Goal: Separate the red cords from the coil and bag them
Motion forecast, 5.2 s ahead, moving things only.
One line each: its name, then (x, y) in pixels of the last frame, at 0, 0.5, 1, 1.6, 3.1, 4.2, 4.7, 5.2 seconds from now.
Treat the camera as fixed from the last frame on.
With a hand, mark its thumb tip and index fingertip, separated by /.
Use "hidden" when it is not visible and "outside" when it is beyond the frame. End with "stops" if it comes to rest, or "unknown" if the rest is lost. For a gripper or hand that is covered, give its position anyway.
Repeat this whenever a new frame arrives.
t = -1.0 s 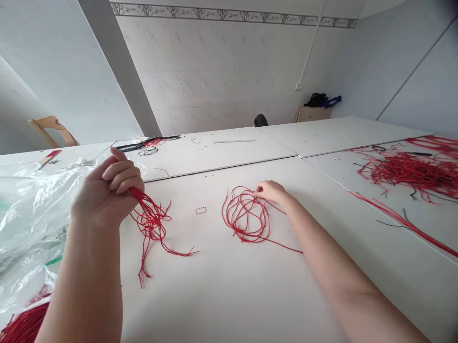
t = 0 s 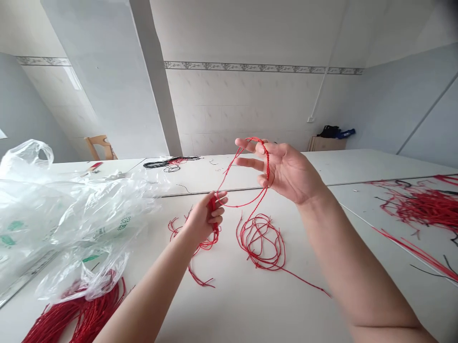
bundle of looped red cords: (209, 233) (209, 231) (199, 229) (180, 226) (196, 238) (187, 228) (193, 229) (194, 230)
single knotted red cord: (260, 175) (250, 185) (237, 178) hidden hidden hidden hidden hidden
single knotted red cord: hidden hidden hidden (262, 234) (221, 182) hidden hidden hidden
single knotted red cord: hidden hidden hidden hidden (261, 235) (261, 235) (262, 233) (260, 184)
left hand: (217, 192)/(223, 194) (206, 185)/(213, 190) (189, 175)/(193, 175) (155, 172)/(145, 156) (192, 181)/(197, 178) (166, 174)/(169, 167) (176, 175)/(177, 172) (178, 175)/(178, 174)
right hand: (260, 148)/(262, 156) (260, 167)/(260, 171) (256, 181)/(258, 186) (277, 212)/(277, 214) (227, 151)/(231, 149) (268, 205)/(267, 205) (267, 215)/(270, 214) (271, 162)/(274, 163)

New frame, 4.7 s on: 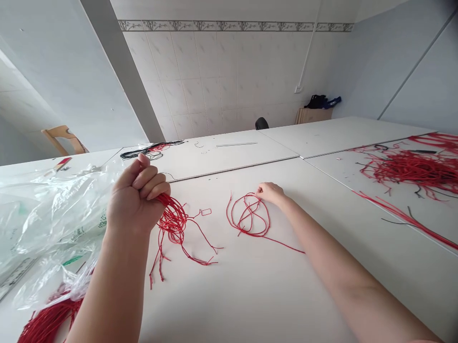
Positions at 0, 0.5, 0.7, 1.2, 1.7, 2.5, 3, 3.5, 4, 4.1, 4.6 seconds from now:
bundle of looped red cords: (172, 219) (173, 221) (171, 222) (180, 218) (183, 216) (178, 224) (187, 222) (195, 217) (200, 213) (201, 213) (204, 219)
single knotted red cord: (250, 211) (238, 163) (232, 180) (160, 152) hidden hidden hidden hidden hidden hidden hidden
single knotted red cord: (252, 230) (252, 230) (252, 230) (252, 230) (252, 230) (250, 225) (231, 177) hidden hidden hidden hidden
left hand: (143, 163)/(140, 159) (145, 163)/(142, 161) (148, 164)/(144, 163) (166, 169)/(176, 161) (166, 169)/(173, 160) (157, 169)/(154, 170) (174, 171)/(176, 170) (186, 172)/(196, 167) (190, 171)/(203, 168) (194, 171)/(208, 169) (217, 181)/(228, 180)
right hand: (254, 193)/(257, 192) (251, 137)/(255, 138) (231, 142)/(234, 141) (166, 139)/(165, 139) (185, 190)/(186, 186) (247, 197)/(249, 195) (221, 143)/(227, 143) (199, 190)/(202, 191) (201, 194)/(203, 198) (199, 200)/(204, 205) (206, 199)/(212, 211)

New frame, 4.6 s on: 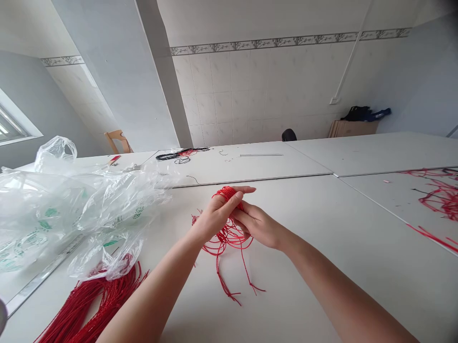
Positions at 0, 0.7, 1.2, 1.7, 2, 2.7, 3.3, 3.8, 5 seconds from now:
bundle of looped red cords: (228, 227) (227, 224) (228, 229) (231, 216) (224, 212) (238, 231) (232, 223) stops
left hand: (244, 190)/(254, 190) (228, 180)/(244, 190) (237, 186)/(250, 193) (215, 180)/(224, 176) (199, 179)/(205, 171) (235, 184)/(251, 189) (234, 184)/(248, 187) (236, 186)/(250, 188) (237, 189)/(247, 185)
right hand: (231, 206)/(236, 220) (231, 207)/(241, 226) (233, 205)/(243, 223) (237, 204)/(251, 221) (239, 209)/(251, 228) (237, 202)/(242, 218) (239, 197)/(242, 200) (243, 194)/(245, 197) (240, 194)/(238, 196)

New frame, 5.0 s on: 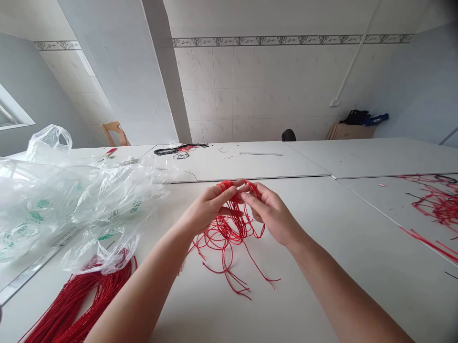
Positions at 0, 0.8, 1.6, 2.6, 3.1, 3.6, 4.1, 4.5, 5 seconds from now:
right hand: (242, 191)/(239, 194) (248, 188)/(252, 198) (260, 181)/(260, 187) (253, 180)/(258, 194) (235, 194)/(240, 203) (243, 187)/(245, 197) (247, 185)/(250, 194) (243, 187)/(247, 199) (251, 183)/(256, 193)

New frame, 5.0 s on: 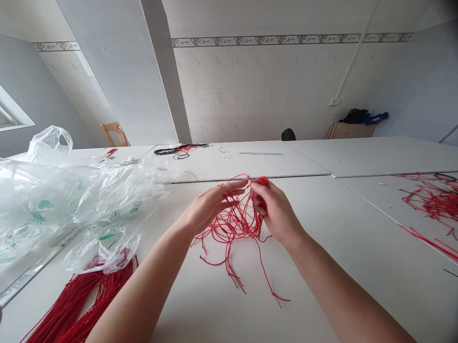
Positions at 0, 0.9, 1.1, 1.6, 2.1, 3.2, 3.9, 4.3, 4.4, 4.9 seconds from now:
bundle of looped red cords: (239, 219) (244, 220) (245, 222) (242, 216) (238, 207) (254, 239) (287, 249) (291, 242) (291, 244) (288, 247)
clear plastic bag with green print: (102, 248) (102, 248) (102, 248) (102, 248) (102, 248) (102, 248) (108, 252) (138, 209) (161, 206) (204, 221)
left hand: (232, 182)/(249, 182) (231, 181)/(250, 182) (230, 180)/(248, 181) (224, 191)/(237, 202) (205, 165)/(242, 179) (236, 241)/(227, 258) (119, 250)/(108, 258) (139, 205)/(144, 214) (154, 205)/(165, 214) (214, 268)/(211, 253)
right hand: (251, 183)/(255, 192) (260, 179)/(257, 186) (249, 185)/(245, 195) (237, 186)/(254, 198) (212, 51)/(237, 102) (252, 186)/(250, 189) (271, 217)/(278, 227) (278, 209)/(286, 215) (279, 209)/(281, 213) (275, 212)/(281, 216)

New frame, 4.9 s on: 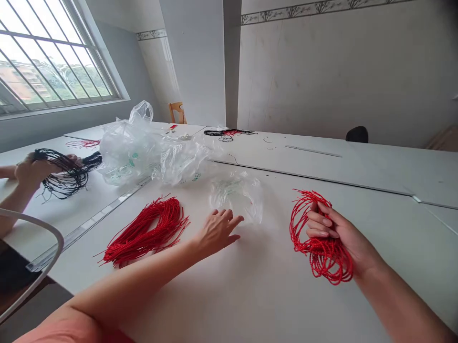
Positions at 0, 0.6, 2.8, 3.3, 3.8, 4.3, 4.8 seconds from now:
bundle of looped red cords: (321, 242) (332, 222) (290, 214) (288, 285) (282, 270) (269, 262) (269, 266)
clear plastic bag with green print: (236, 196) (250, 196) (291, 204) (277, 248) (278, 252) (266, 246) (269, 251)
left hand: (238, 236)/(237, 223) (227, 182)/(231, 181) (236, 170)/(236, 150) (264, 136)/(257, 155) (299, 215)/(298, 173) (270, 198)/(274, 191) (253, 208)/(251, 205)
right hand: (316, 204)/(320, 212) (334, 178)/(339, 183) unknown

